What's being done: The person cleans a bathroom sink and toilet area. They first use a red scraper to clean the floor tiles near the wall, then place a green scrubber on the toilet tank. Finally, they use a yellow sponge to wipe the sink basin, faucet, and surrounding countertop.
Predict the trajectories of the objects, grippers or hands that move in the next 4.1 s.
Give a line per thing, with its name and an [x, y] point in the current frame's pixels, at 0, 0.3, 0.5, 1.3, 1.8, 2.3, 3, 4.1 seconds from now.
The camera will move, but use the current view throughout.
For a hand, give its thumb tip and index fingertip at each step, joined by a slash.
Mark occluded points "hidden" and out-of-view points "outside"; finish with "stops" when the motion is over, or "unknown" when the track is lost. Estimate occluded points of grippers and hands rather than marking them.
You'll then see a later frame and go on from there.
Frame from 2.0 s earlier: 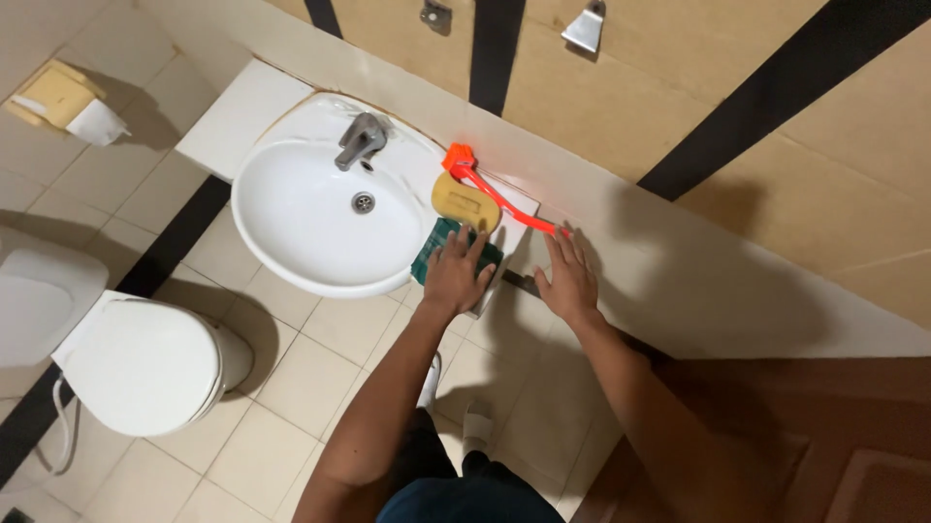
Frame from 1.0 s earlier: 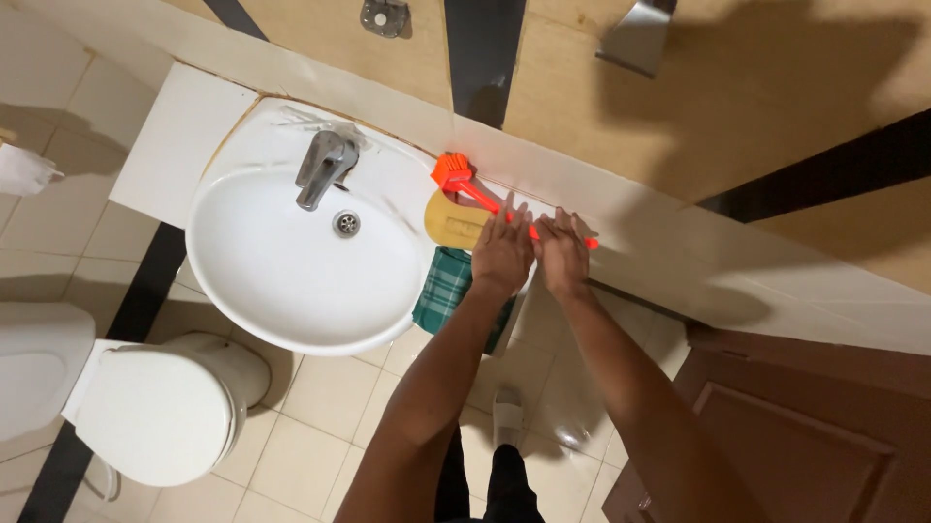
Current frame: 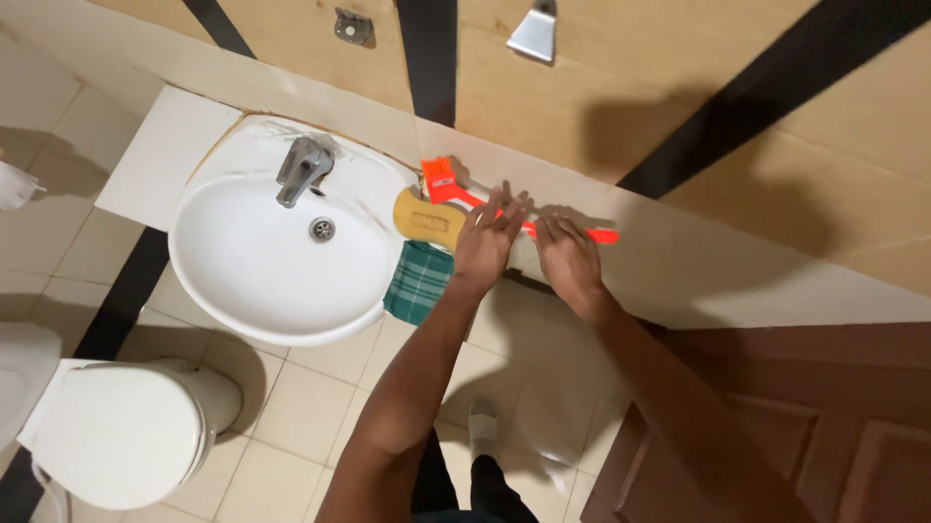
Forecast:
red long-handled scrub brush: [516, 222] [547, 260] [565, 294] outside outside outside outside outside
left hand: [504, 233]/[522, 205] [517, 259]/[534, 232] [536, 272]/[541, 252] [343, 449]/[325, 432] outside outside outside outside
right hand: [537, 237]/[541, 223] [566, 260]/[561, 237] [582, 280]/[569, 258] [365, 446]/[319, 444] outside outside outside outside

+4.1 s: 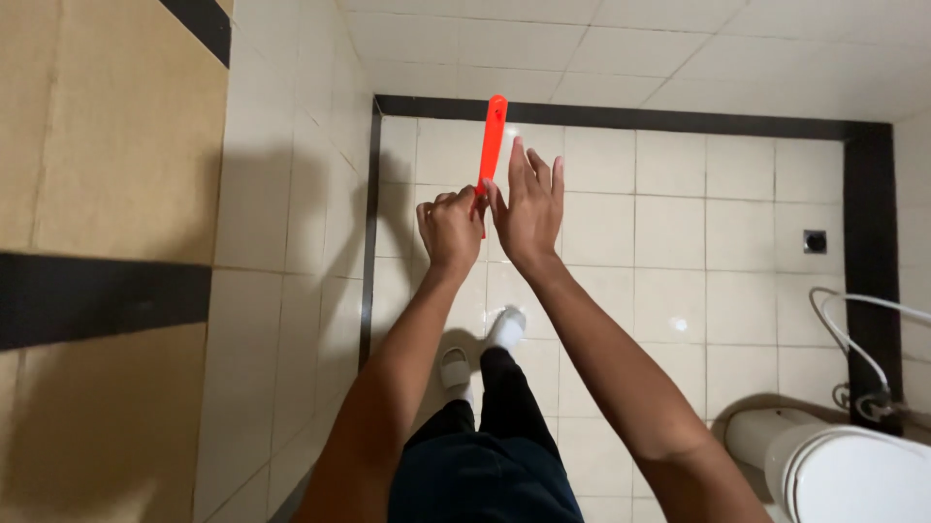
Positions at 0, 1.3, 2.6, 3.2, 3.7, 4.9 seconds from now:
red long-handled scrub brush: [487, 167] [422, 39] [384, 72] [344, 54] stops
left hand: [480, 201]/[476, 205] [458, 176]/[437, 138] [445, 174]/[415, 133] [422, 172]/[396, 136] [406, 159]/[377, 122] [441, 199]/[426, 159]
right hand: [489, 180]/[521, 138] [438, 140]/[446, 122] [412, 126]/[420, 104] [426, 138]/[436, 102] [432, 153]/[436, 106] [562, 227]/[585, 184]

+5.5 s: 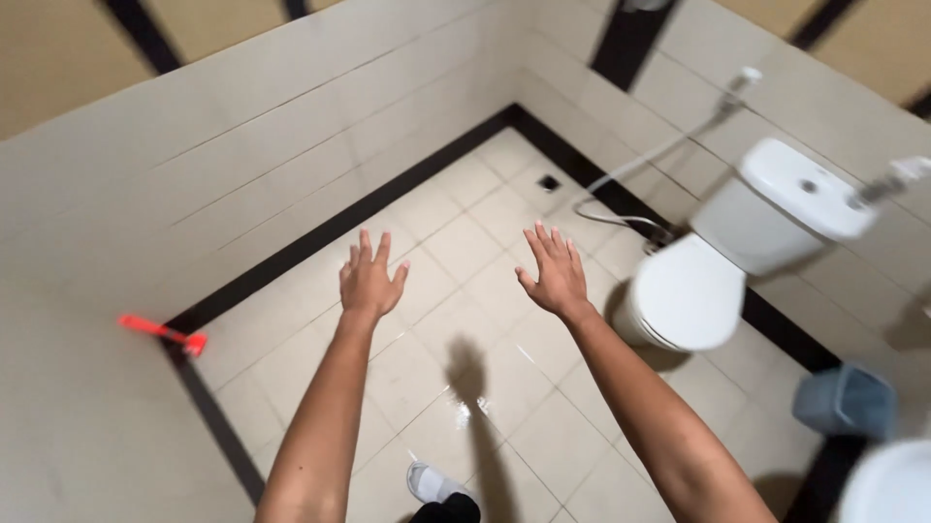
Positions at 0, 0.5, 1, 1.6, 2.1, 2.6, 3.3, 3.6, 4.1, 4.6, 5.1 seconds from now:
left hand: [406, 265]/[386, 232] [583, 344]/[583, 300] [757, 514]/[774, 468] outside outside outside outside outside outside outside [807, 512]/[822, 515]
right hand: [519, 271]/[529, 229] [674, 404]/[707, 369] outside outside outside outside outside outside outside outside outside

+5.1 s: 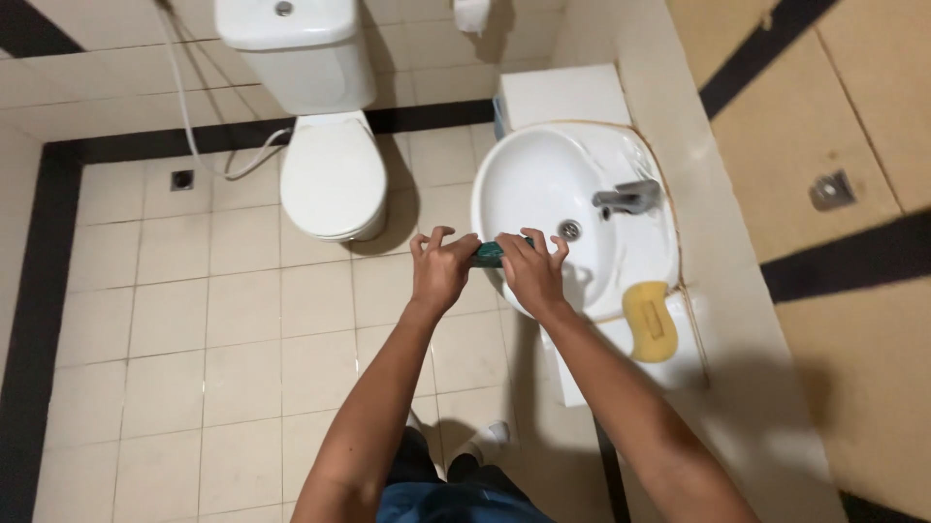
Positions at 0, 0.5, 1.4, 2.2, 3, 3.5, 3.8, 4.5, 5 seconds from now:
green plaid cloth: [489, 254] [358, 186] [223, 61] outside [220, 6] outside [224, 14] stops
left hand: [469, 255]/[477, 247] [334, 188]/[336, 166] [198, 60]/[198, 40] outside outside [210, 10]/outside [217, 17]/outside [233, 32]/outside [258, 57]/[245, 20]
right hand: [507, 263]/[500, 241] [389, 191]/[377, 170] [254, 57]/[240, 42] outside outside [238, 8]/outside [247, 22]/outside [278, 39]/outside [318, 72]/[320, 26]

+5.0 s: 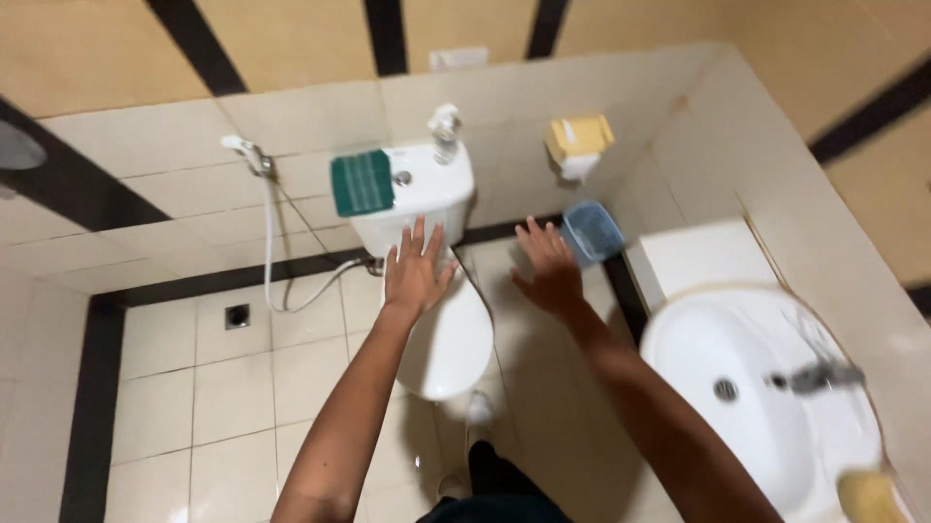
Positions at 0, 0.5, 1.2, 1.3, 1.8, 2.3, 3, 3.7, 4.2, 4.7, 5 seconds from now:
yellow sponge: [870, 498] [870, 498] [870, 498] [870, 498] [870, 498] [841, 470] [698, 435] [656, 357] [659, 295] [686, 253] [693, 241]
left hand: [454, 264]/[438, 223] [576, 344]/[579, 295] [756, 486]/[770, 441] [774, 497]/[785, 453] [813, 513]/[823, 477] [801, 499]/[808, 460] [664, 450]/[677, 421] [635, 380]/[641, 350] [644, 328]/[644, 295] [684, 279]/[672, 254] [691, 264]/[679, 240]
right hand: [512, 272]/[520, 227] [642, 378]/[672, 339] outside outside outside/[876, 502] [821, 499]/[841, 470] [692, 468]/[697, 432] [643, 389]/[653, 358] [655, 332]/[655, 299] [680, 286]/[677, 255] [693, 268]/[689, 238]

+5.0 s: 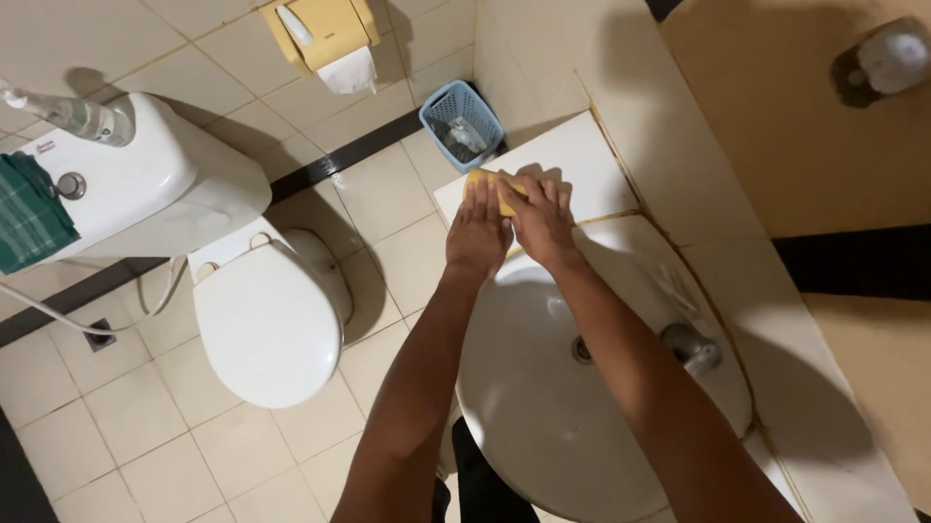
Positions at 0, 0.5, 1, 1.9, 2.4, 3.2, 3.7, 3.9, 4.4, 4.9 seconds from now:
yellow sponge: [496, 190] [488, 179] [492, 180] [528, 149] [488, 172] [470, 191] [570, 119] [571, 122] [464, 193] [519, 149]
left hand: [508, 218]/[491, 183] [499, 216]/[487, 179] [492, 211]/[484, 166] [526, 180]/[517, 141] [482, 197]/[468, 158] [477, 220]/[460, 188] [561, 149]/[567, 116] [557, 153]/[566, 120] [474, 246]/[459, 198] [519, 176]/[512, 142]
right hand: [515, 220]/[495, 182] [511, 216]/[490, 179] [503, 221]/[493, 178] [540, 187]/[527, 149] [501, 202]/[476, 169] [498, 220]/[465, 198] [573, 163]/[577, 122] [569, 172]/[575, 126] [489, 238]/[466, 205] [532, 175]/[519, 154]

